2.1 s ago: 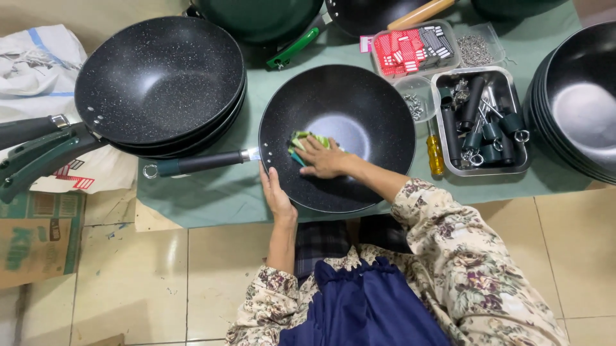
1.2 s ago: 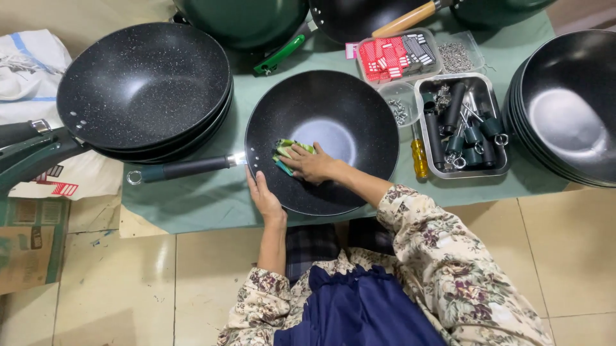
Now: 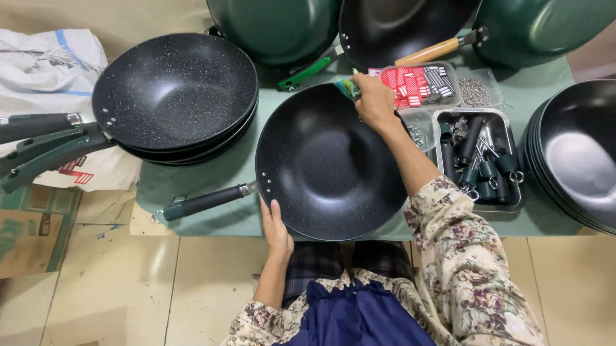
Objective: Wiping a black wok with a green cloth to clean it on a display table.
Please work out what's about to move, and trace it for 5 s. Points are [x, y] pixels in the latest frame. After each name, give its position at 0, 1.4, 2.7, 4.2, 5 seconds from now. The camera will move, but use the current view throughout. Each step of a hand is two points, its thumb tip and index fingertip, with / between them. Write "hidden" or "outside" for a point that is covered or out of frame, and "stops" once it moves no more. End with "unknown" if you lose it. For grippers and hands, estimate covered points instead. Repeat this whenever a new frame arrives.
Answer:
black wok with green exterior and tagged handle: [332, 161] [337, 174] [327, 174] stops
green patterned cloth: [350, 88] [388, 215] [380, 198] [281, 186] [318, 186]
left hand: [272, 200]/[259, 188] [260, 169]/[260, 162] [262, 188]/[264, 182] [249, 194]/[263, 180] [264, 189]/[265, 184]
right hand: [359, 96]/[351, 83] [384, 216]/[384, 222] [397, 194]/[402, 179] [270, 203]/[267, 187] [299, 205]/[299, 188]

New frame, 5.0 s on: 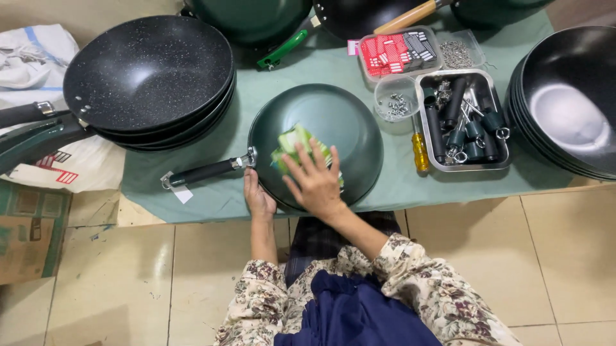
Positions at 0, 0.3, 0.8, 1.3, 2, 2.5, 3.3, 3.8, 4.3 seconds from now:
green patterned cloth: [301, 154] [327, 176] [371, 116] [331, 93] [274, 118] [285, 97] [340, 94] [289, 134] [325, 100]
right hand: [283, 175]/[281, 157] [310, 198]/[308, 183] [369, 116]/[372, 106] [319, 78]/[327, 84] [249, 142]/[256, 129] [267, 113]/[268, 102] [333, 106]/[335, 91] [272, 163]/[267, 141] [308, 116]/[309, 98]

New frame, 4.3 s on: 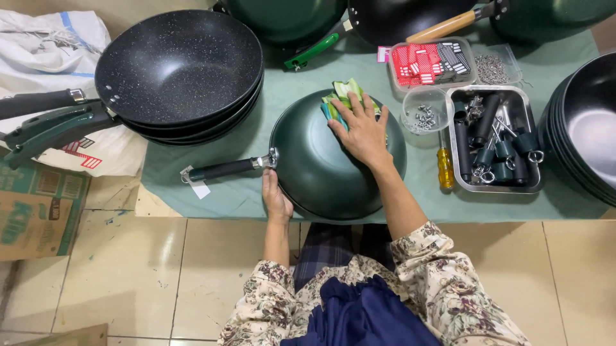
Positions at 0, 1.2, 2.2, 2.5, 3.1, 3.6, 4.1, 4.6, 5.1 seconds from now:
green patterned cloth: [348, 106] [292, 173] [349, 179] [402, 151] [368, 105] [338, 97] [270, 139] [232, 163] [247, 159]
left hand: [270, 168]/[271, 166] [252, 176]/[270, 168] [273, 168]/[272, 165] [273, 169]/[271, 165] [273, 171]/[272, 166] [274, 169]/[272, 166] [274, 167]/[271, 162] [263, 167]/[259, 160] [220, 184]/[216, 176]
right hand: [330, 121]/[332, 103] [286, 195]/[275, 183] [332, 203]/[331, 190] [400, 159]/[406, 143] [361, 116]/[362, 99] [303, 92]/[310, 92] [248, 144]/[244, 138] [225, 174]/[222, 175] [239, 169]/[234, 168]

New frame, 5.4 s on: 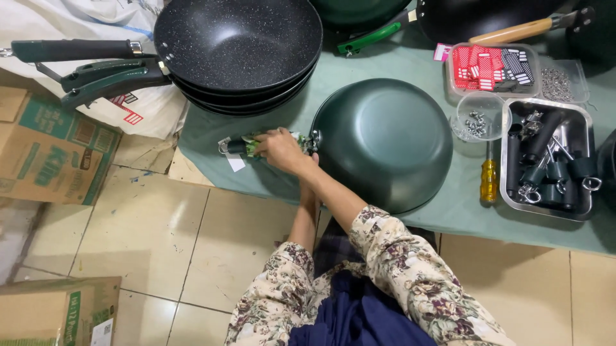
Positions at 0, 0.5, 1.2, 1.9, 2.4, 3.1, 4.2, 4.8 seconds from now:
green patterned cloth: [269, 145] [301, 134] [399, 86] [345, 94] [402, 88] [442, 170] [347, 183] [435, 130]
right hand: [260, 153]/[256, 154] [283, 148]/[279, 144] [384, 85]/[384, 77] [319, 105]/[321, 104] [399, 76]/[398, 77] [437, 178]/[447, 162] [340, 203]/[329, 193] [430, 136]/[432, 121]

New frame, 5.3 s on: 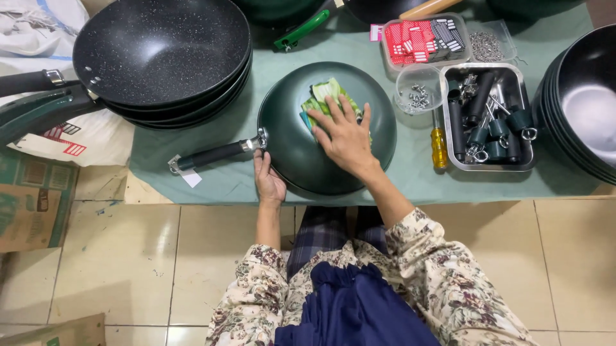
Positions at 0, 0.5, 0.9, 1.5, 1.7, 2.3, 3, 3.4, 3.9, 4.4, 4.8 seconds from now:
black wok with green exterior and tagged handle: [326, 129] [327, 129] [326, 129] [325, 127] [325, 128] [318, 140] [326, 103] [336, 126] [333, 129] [326, 123] [328, 123]
green patterned cloth: [327, 104] [294, 101] [289, 92] [353, 73] [356, 74] [353, 78] [396, 36] [420, 70] [406, 127] [386, 133] [382, 128]
left hand: [264, 152]/[261, 147] [264, 151]/[260, 146] [264, 152]/[259, 144] [263, 153]/[260, 147] [261, 151]/[263, 144] [247, 163]/[253, 155] [239, 151]/[255, 129] [235, 133]/[256, 138] [235, 138]/[243, 117] [237, 134]/[247, 119] [245, 158]/[256, 150]
right hand: [313, 128]/[309, 111] [274, 128]/[271, 114] [271, 116]/[269, 105] [349, 59]/[348, 57] [352, 61]/[349, 60] [350, 67]/[346, 68] [398, 14]/[411, 41] [445, 50]/[432, 76] [440, 117]/[413, 124] [399, 128]/[394, 132] [396, 107]/[397, 120]

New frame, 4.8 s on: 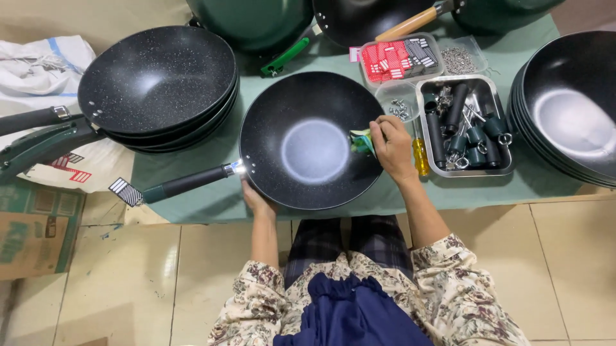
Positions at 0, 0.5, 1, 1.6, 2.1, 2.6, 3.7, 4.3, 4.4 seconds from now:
green patterned cloth: [364, 142] [335, 152] [347, 157] [316, 130] [311, 179] [338, 148] [262, 115] [273, 102] [281, 95]
left hand: [239, 178]/[249, 169] [280, 182]/[282, 180] [354, 160]/[344, 145] [326, 134]/[312, 116] [318, 190]/[308, 170] [363, 155]/[350, 136] [277, 140]/[274, 117] [280, 126]/[282, 93] [286, 119]/[291, 83]
right hand: [373, 122]/[376, 134] [369, 125]/[371, 120] [402, 111]/[393, 102] [388, 128]/[376, 113] [385, 127]/[372, 113] stops

